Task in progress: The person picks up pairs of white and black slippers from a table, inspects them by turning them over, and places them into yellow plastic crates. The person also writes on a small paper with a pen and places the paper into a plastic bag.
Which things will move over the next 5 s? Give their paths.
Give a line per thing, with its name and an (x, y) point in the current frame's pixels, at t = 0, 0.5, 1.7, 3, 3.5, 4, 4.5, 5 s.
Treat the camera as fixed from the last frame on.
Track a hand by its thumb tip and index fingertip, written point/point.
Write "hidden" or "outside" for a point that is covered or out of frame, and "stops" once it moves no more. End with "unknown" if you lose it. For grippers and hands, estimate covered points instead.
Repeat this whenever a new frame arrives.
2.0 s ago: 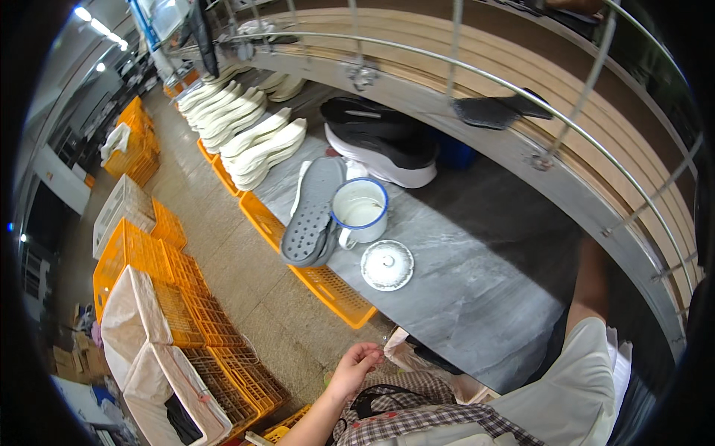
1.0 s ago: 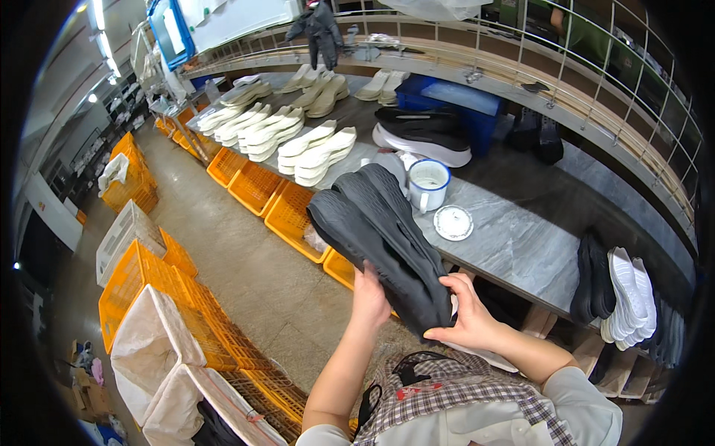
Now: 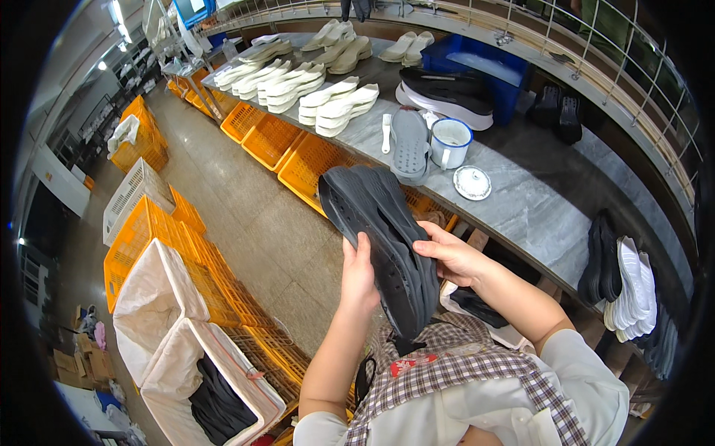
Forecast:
stack of black soles: (382, 245) (372, 245) (442, 253) (582, 235) stops
stack of black soles: (570, 117) (570, 117) (570, 117) hidden hidden (528, 176) (389, 216) (371, 219)
left hand: (363, 233)/(363, 220) (356, 237)/(347, 221) (433, 241)/(451, 242) (530, 236)/(523, 225) (473, 253)/(470, 249) (501, 223)/(483, 193) (391, 224)/(413, 211) (379, 239)/(391, 229)
right hand: (413, 242)/(406, 229) (410, 258)/(398, 230) (478, 266)/(471, 239) (577, 149)/(582, 144) (590, 141)/(589, 142) (562, 250)/(562, 216) (442, 288)/(445, 232) (408, 270)/(407, 222)

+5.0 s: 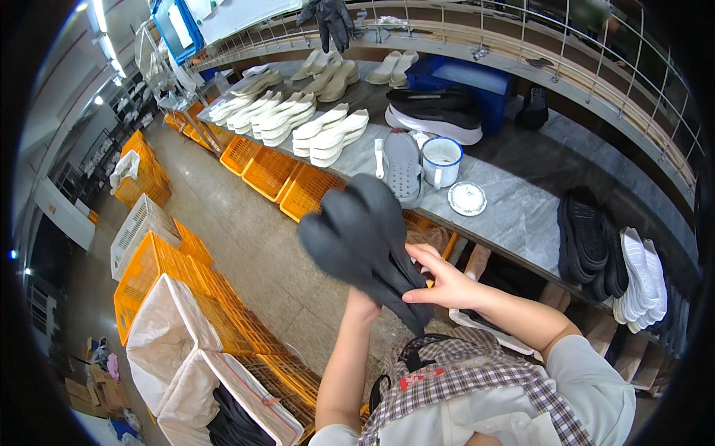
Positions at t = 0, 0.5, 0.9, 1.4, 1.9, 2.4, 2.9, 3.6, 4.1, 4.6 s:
stack of black soles: (366, 248) (387, 273) (400, 267) (438, 265) (525, 230) (550, 216) stops
stack of black soles: (533, 109) (533, 109) (533, 109) (533, 109) (533, 109) hidden hidden (564, 142) (482, 180) (357, 259)
white mug lid: (467, 198) (467, 198) (467, 198) (467, 198) (467, 198) (467, 198) (469, 198) (448, 149) (445, 147) (442, 146)
left hand: (378, 264)/(390, 253) (359, 270)/(375, 259) (377, 265)/(400, 259) (406, 258)/(430, 253) (513, 214)/(507, 211) (543, 201)/(526, 200) (469, 205)/(469, 195) (442, 148)/(442, 142) (443, 183)/(424, 170) (343, 257)/(367, 245)
right hand: (407, 293)/(402, 247) (422, 280)/(404, 262) (436, 294)/(419, 261) (468, 295)/(451, 266) (568, 280)/(572, 266) (573, 158)/(569, 157) (537, 118)/(536, 122) (584, 137)/(573, 141) (528, 241)/(525, 189) (403, 281)/(397, 250)

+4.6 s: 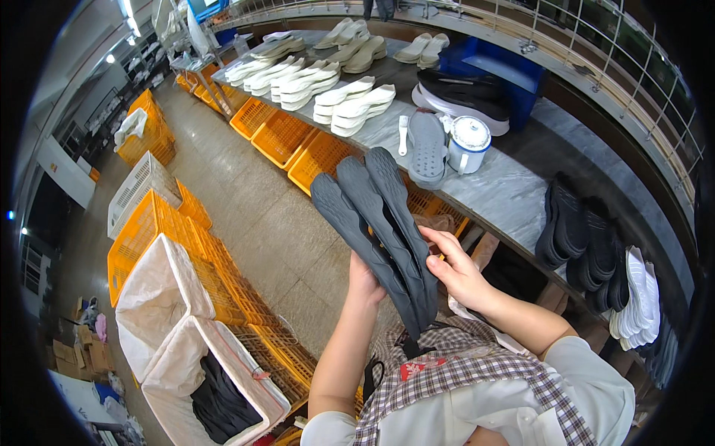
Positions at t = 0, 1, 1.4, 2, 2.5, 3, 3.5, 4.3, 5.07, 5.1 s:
stack of black soles: (380, 234) (376, 257) (374, 266) (427, 252) (493, 236) (518, 210) (529, 207) stops
left hand: (363, 231)/(388, 221) (364, 263)/(369, 246) (353, 271)/(357, 254) (399, 256)/(408, 243) (464, 230)/(469, 227) (514, 193)/(510, 195) (484, 224)/(482, 215) (310, 344)/(304, 336) (273, 258)/(270, 255) (271, 254)/(268, 250)
right hand: (428, 263)/(423, 230) (422, 253)/(407, 229) (429, 278)/(404, 263) (476, 274)/(453, 256) (520, 263)/(495, 251) (520, 254)/(499, 247) (461, 297)/(453, 293) (360, 255)/(357, 256) (291, 120)/(291, 113) (301, 112)/(301, 106)

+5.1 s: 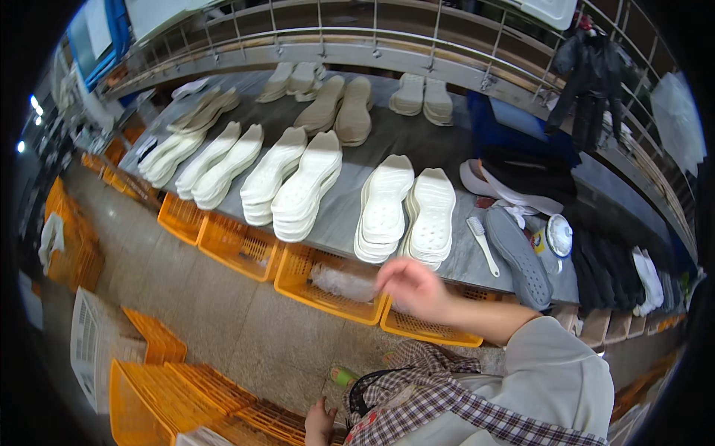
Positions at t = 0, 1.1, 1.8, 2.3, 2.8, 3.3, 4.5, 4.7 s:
stack of white soles: (438, 101) (448, 125) (214, 304) (163, 377) (161, 384) (175, 371) (192, 361) (193, 363)
left hand: (337, 408)/(323, 400) (315, 382)/(305, 371) (208, 317)/(218, 298) (172, 371)/(177, 346) (171, 377)/(178, 347) (179, 372)/(186, 346) (191, 365)/(195, 345) (191, 364)/(194, 345)
right hand: (387, 288)/(381, 276) (462, 111)/(459, 112) (284, 343)/(272, 291) (255, 433)/(195, 393) (253, 443)/(189, 401) (248, 444)/(188, 388) (231, 349)/(214, 348) (228, 361)/(216, 348)

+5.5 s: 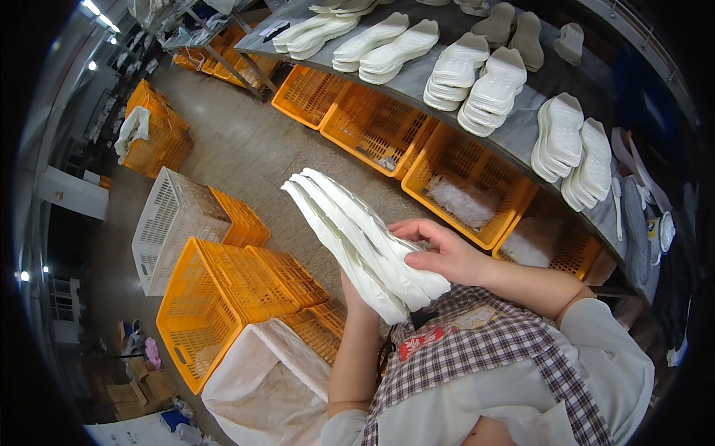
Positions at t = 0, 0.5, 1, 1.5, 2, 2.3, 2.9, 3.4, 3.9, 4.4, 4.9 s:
stack of white soles: (366, 245) (370, 242) (408, 209) (424, 240) (450, 218) (436, 217) (402, 240) (417, 330) (288, 405) hidden hidden
stack of white soles: (592, 163) (592, 163) (592, 163) (592, 163) (592, 162) (610, 163) (443, 262) (421, 337) (287, 405) hidden hidden
left hand: (352, 242)/(366, 227) (344, 249)/(365, 231) (343, 249)/(352, 243) (405, 220)/(432, 216) (422, 188)/(451, 173) (409, 180)/(434, 164) (405, 238)/(381, 220) (389, 352)/(382, 317) (307, 423)/(292, 418) (323, 358)/(310, 358) (294, 323)/(276, 324)
right hand: (409, 252)/(394, 228) (423, 239)/(402, 221) (456, 212)/(419, 210) (459, 211)/(432, 214) (603, 170)/(600, 168) (616, 174)/(607, 170) (428, 227)/(419, 221) (401, 322)/(405, 328) (365, 286)/(363, 283) (436, 310)/(439, 304) (425, 242)/(421, 234)

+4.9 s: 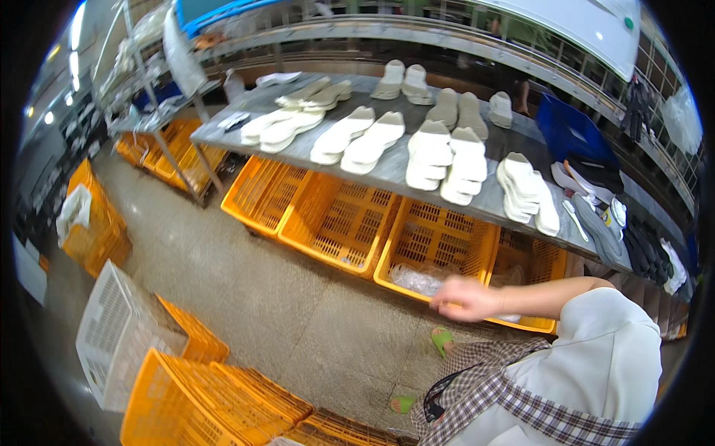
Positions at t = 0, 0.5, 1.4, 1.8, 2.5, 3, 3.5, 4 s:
stack of white soles: (500, 109) (500, 109) (518, 121) (398, 260) (402, 344) (403, 339) (407, 328) (429, 331)
left hand: (304, 438)/(283, 443) (340, 375)/(304, 382) (412, 299)/(393, 277) (384, 278)/(368, 265) (366, 338)/(386, 315) (385, 338)/(385, 315) (400, 334)/(379, 317) (418, 343)/(375, 317)
right hand: (447, 309)/(440, 303) (508, 132)/(509, 132) (552, 154)/(537, 153) (470, 310)/(454, 267) (421, 331)/(392, 310) (440, 326)/(408, 315) (459, 337)/(424, 313) (463, 346)/(432, 317)

